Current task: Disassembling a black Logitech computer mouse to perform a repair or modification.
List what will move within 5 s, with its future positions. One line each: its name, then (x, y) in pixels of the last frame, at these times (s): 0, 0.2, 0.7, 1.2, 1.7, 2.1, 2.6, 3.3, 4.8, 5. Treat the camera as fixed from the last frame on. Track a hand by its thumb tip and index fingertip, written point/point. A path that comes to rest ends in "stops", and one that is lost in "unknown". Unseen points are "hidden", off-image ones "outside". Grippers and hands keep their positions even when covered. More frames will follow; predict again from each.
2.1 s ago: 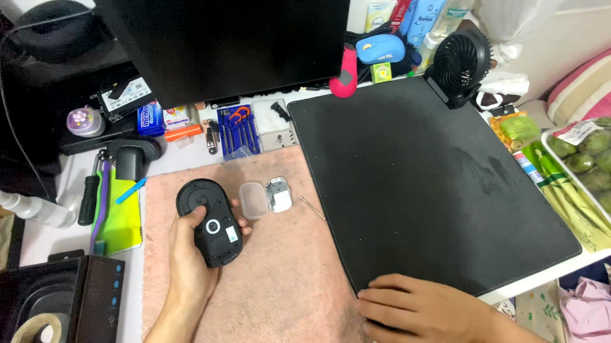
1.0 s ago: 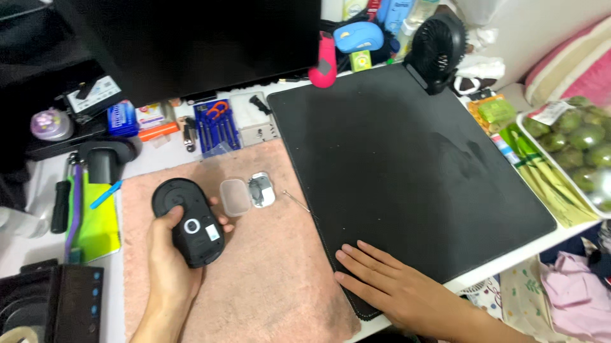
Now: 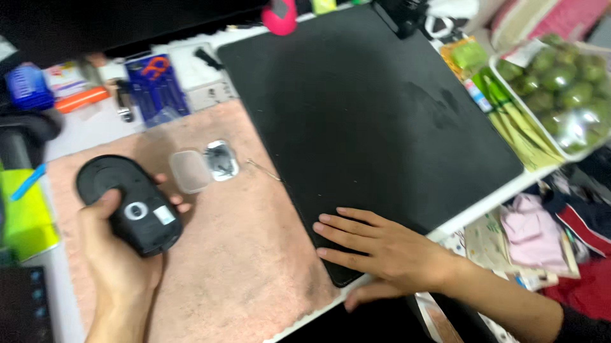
black mouse base with green circuit board: (131, 205) (132, 205) (153, 205) (161, 205) (182, 207) (194, 203) (195, 207) (201, 206) (209, 208) (209, 206)
black mouse top shell: hidden hidden hidden hidden (161, 215) (181, 194) (184, 195) (186, 199) (193, 203) (188, 207)
small metal precision screwdriver: (264, 171) (264, 171) (254, 169) (238, 163) (250, 158) (234, 172) (233, 180) (239, 176) (244, 172) (245, 171)
left hand: (111, 199)/(149, 180) (108, 197)/(151, 175) (81, 192)/(167, 173) (111, 195)/(179, 173) (145, 207)/(178, 166) (177, 212)/(161, 160) (196, 224)/(164, 168) (190, 219)/(165, 173) (202, 227)/(187, 173) (200, 225)/(191, 174)
right hand: (342, 298)/(316, 255) (314, 275)/(292, 241) (249, 179)/(257, 172) (221, 164)/(217, 152) (232, 161)/(230, 161) (218, 191)/(207, 151) (208, 202)/(196, 156) (219, 198)/(205, 157) (216, 195)/(209, 162) (220, 193)/(212, 161)

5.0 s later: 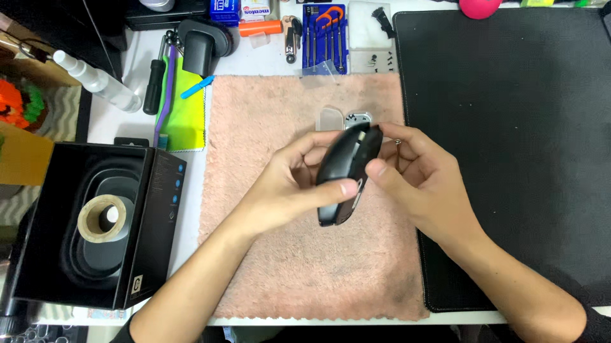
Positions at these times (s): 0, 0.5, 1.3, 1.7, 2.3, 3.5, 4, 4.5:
black mouse base with green circuit board: (358, 177) (344, 159) (300, 186) (287, 196) (290, 236) (281, 252) (280, 250) (276, 246)
black mouse top shell: (338, 169) (308, 154) (293, 160) (288, 169) (283, 206) (279, 200) (277, 198) (274, 193)
small metal precision screwdriver: (397, 154) (390, 161) (371, 185) (369, 186) (356, 224) (350, 230) (334, 238) (280, 220)
left hand: (352, 194)/(354, 138) (335, 178)/(341, 125) (311, 224)/(291, 155) (285, 217)/(279, 185) (282, 264)/(279, 239) (284, 278)/(256, 215) (285, 280)/(245, 237) (278, 275)/(245, 234)
right hand: (373, 169)/(373, 132) (377, 164)/(367, 160) (348, 197)/(337, 158) (340, 200)/(330, 174) (339, 214)/(333, 219) (348, 229)/(336, 227) (304, 240)/(296, 228) (289, 222)/(276, 213)

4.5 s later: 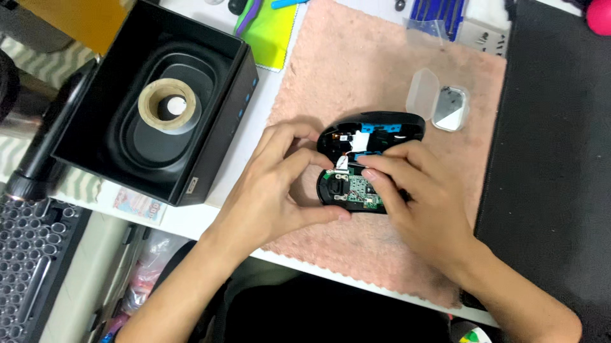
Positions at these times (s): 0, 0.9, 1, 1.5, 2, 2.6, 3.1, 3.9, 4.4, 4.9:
black mouse base with green circuit board: (359, 190) (357, 183) (357, 183) (358, 184) (358, 184) (359, 185) (359, 184) (357, 191) (352, 200) (357, 196)
black mouse top shell: (370, 135) (372, 123) (373, 123) (375, 125) (375, 126) (378, 126) (375, 126) (350, 131) stops
small metal precision screwdriver: (361, 166) (353, 167) (354, 167) (350, 170) (350, 168) (351, 170) (361, 162) (381, 183) (350, 169) (346, 166)
left hand: (350, 219)/(329, 167) (349, 210)/(330, 161) (349, 210)/(330, 161) (349, 212)/(336, 162) (349, 212)/(335, 161) (350, 212)/(337, 162) (349, 212)/(332, 162) (346, 216)/(331, 164) (335, 197)/(325, 171) (344, 201)/(327, 166)
right hand: (370, 171)/(360, 158) (371, 167)/(361, 158) (373, 166)/(362, 158) (367, 169)/(357, 169) (369, 165)/(359, 159) (369, 167)/(355, 168) (372, 165)/(364, 162) (369, 165)/(366, 161) (348, 160)/(340, 160) (359, 154)/(346, 157)

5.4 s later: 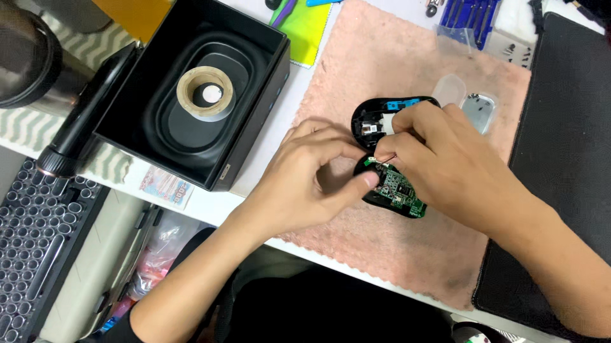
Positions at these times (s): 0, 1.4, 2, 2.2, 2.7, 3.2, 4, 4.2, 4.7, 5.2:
black mouse base with green circuit board: (390, 188) (382, 194) (382, 197) (382, 196) (381, 198) (382, 202) (385, 199) (381, 199) (393, 210) (395, 209)
black mouse top shell: (393, 120) (393, 120) (393, 120) (393, 120) (393, 120) (393, 120) (393, 120) (393, 120) (393, 120) (410, 130)
small metal precision screwdriver: (390, 160) (374, 163) (376, 166) (373, 163) (376, 163) (376, 165) (395, 155) (435, 209) (459, 225) (515, 172)
left hand: (378, 185)/(368, 159) (356, 173)/(374, 172) (358, 173)/(373, 171) (358, 172)/(373, 171) (359, 172)/(372, 174) (360, 174)/(371, 177) (361, 174)/(365, 185) (361, 177)/(368, 185) (372, 185)/(342, 176) (421, 165)/(439, 79)
right hand: (393, 151)/(387, 149) (385, 159)/(378, 153) (386, 158)/(379, 155) (388, 153)/(377, 153) (386, 156)/(380, 157) (386, 157)/(379, 158) (397, 165)/(387, 143) (413, 204)/(408, 193) (424, 236)/(428, 207) (491, 161)/(479, 160)

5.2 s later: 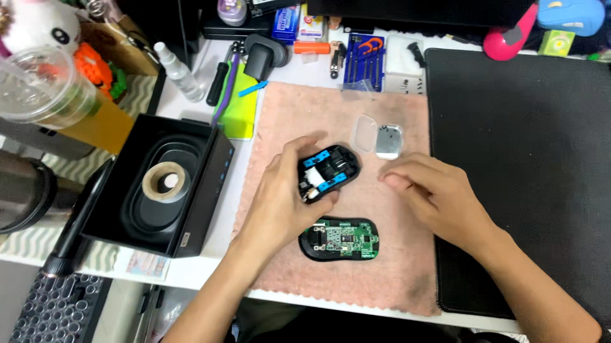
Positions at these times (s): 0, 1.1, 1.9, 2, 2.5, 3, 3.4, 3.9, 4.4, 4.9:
black mouse base with green circuit board: (339, 239) (339, 239) (342, 242) (344, 242) (349, 223) (347, 197) (351, 203) (348, 201) (352, 210) (357, 205)
black mouse top shell: (327, 172) (294, 114) (287, 116) stops
small metal precision screwdriver: (411, 186) (441, 172) (418, 158) (409, 150) (420, 150) (413, 157) (403, 176) (394, 171) (385, 199) (390, 206)
small clear hinged case with screws: (378, 137) (378, 137) (374, 135) (366, 128) (357, 120) stops
left hand: (335, 199)/(321, 135) (325, 124)/(289, 80) (365, 271)/(379, 210) (356, 283)/(368, 223) (354, 240)/(361, 201) (337, 184)/(362, 161) (343, 190)/(360, 167) (354, 195)/(356, 167) (362, 208)/(355, 172) (369, 206)/(347, 193)
right hand: (389, 182)/(384, 182) (409, 162)/(415, 150) (392, 162)/(405, 137) (384, 155)/(397, 131) (409, 162)/(411, 144) (411, 159)/(415, 155) (392, 183)/(390, 173) (398, 177)/(383, 156) (364, 209)/(370, 198) (370, 200)/(369, 196)

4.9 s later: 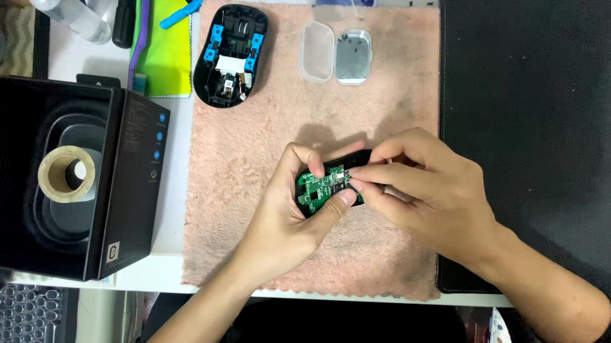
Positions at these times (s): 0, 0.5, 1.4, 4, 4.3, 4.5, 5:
black mouse base with green circuit board: (339, 183) (339, 183) (340, 184) (339, 170) (339, 170) (339, 170) (346, 172)
small metal precision screwdriver: (382, 188) (377, 186) (378, 173) (406, 137) (397, 144) (398, 146) (404, 138)
left hand: (352, 195)/(320, 179) (350, 190)/(352, 154) (346, 188)/(335, 151) unknown
right hand: (355, 179)/(353, 176) (356, 170)/(357, 174) (370, 166)/(368, 171) (386, 142)/(394, 129) (382, 149)/(389, 139) (384, 150)/(390, 141) (398, 140)/(402, 128)

